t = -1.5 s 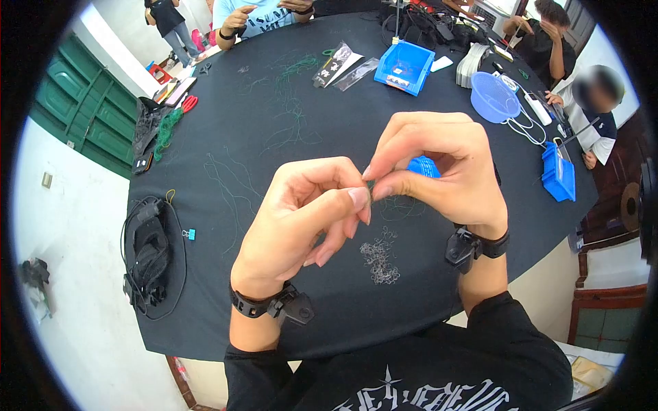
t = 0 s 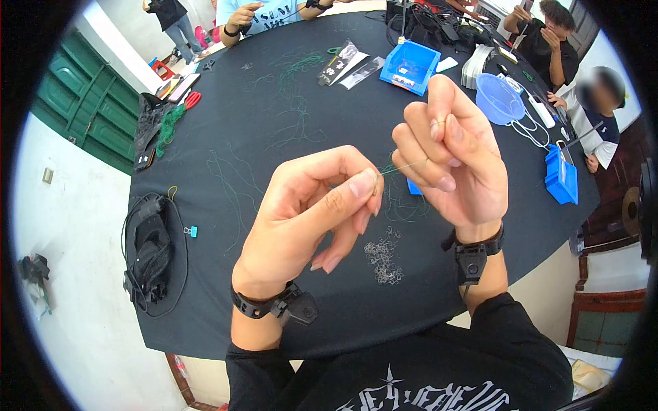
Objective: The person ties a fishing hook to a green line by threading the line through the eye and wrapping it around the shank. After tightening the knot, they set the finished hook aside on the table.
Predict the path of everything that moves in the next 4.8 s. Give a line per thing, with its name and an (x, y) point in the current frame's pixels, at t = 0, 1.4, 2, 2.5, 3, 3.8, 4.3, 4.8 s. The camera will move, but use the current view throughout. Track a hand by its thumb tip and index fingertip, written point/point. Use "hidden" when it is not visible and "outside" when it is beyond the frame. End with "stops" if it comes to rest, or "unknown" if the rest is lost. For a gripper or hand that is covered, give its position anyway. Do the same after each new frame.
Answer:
small metal fishing hook: (379, 175) (372, 173) (375, 180) (385, 175) (385, 173) (386, 176) (381, 186) (379, 188)
green fishing line: (405, 166) (379, 173) (382, 176) (408, 166) (408, 163) (408, 166) (389, 179) (391, 179)
left hand: (364, 172)/(366, 206) (359, 166)/(367, 190) (355, 169)/(366, 202) (349, 166)/(364, 193) (372, 177)/(380, 165) (359, 180)/(368, 179) (362, 182)/(371, 184) (363, 185)/(372, 186)
right hand: (467, 115)/(446, 135) (391, 175)/(389, 158) (396, 178)/(395, 160) (407, 169)/(409, 151) (404, 165)/(407, 149) (405, 170)/(409, 153) (396, 179)/(399, 168) (394, 181)/(397, 172)

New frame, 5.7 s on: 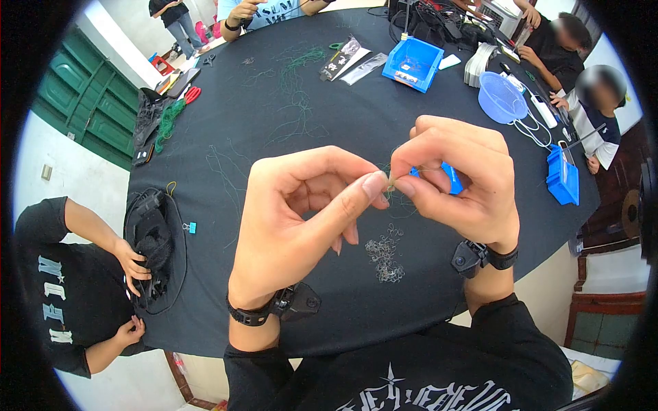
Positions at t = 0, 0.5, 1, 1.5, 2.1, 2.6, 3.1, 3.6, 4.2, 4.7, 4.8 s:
small metal fishing hook: (390, 185) (386, 182) (386, 189) (389, 184) (381, 193) (376, 176) (402, 181) (400, 187) (398, 192) stops
green fishing line: (399, 177) (392, 175) (395, 178) (396, 177) (397, 179) (412, 169) (410, 170) (405, 178) (402, 187) (404, 194) (403, 193)
left hand: (372, 178)/(377, 179) (375, 183)/(375, 179) (367, 179)/(369, 178) (375, 182)/(378, 178) (370, 181)/(371, 180) (360, 175)/(361, 167) (390, 187)/(383, 145) (384, 194)/(381, 151) (383, 197)/(378, 168) (383, 197)/(378, 174) (383, 196)/(377, 173)
right hand: (404, 179)/(407, 170) (402, 175)/(405, 167) (406, 177)/(405, 167) (404, 178)/(403, 168) (406, 179)/(404, 162) (422, 168)/(424, 154) (416, 171)/(416, 155) (412, 179)/(414, 164) (410, 187)/(411, 174) (409, 197)/(407, 177) (406, 193)/(404, 176)

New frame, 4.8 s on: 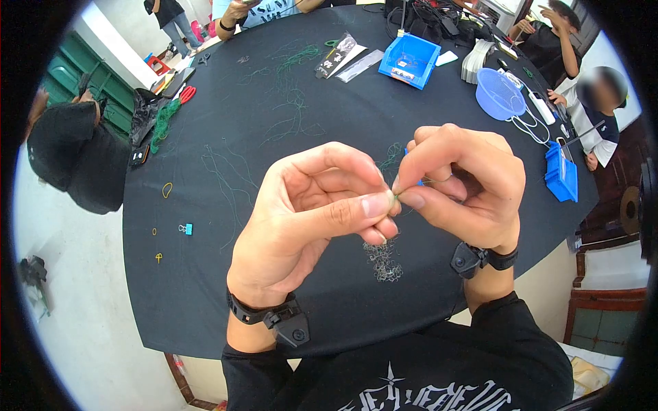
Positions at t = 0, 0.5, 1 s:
small metal fishing hook: (396, 197) (394, 186) (393, 177)
green fishing line: (400, 194) (397, 181) (393, 169)
left hand: (379, 198)/(373, 174) (377, 188)/(372, 164) (377, 185)/(370, 157)
right hand: (404, 194)/(401, 177) (399, 179)/(401, 165) (396, 166)/(397, 154)

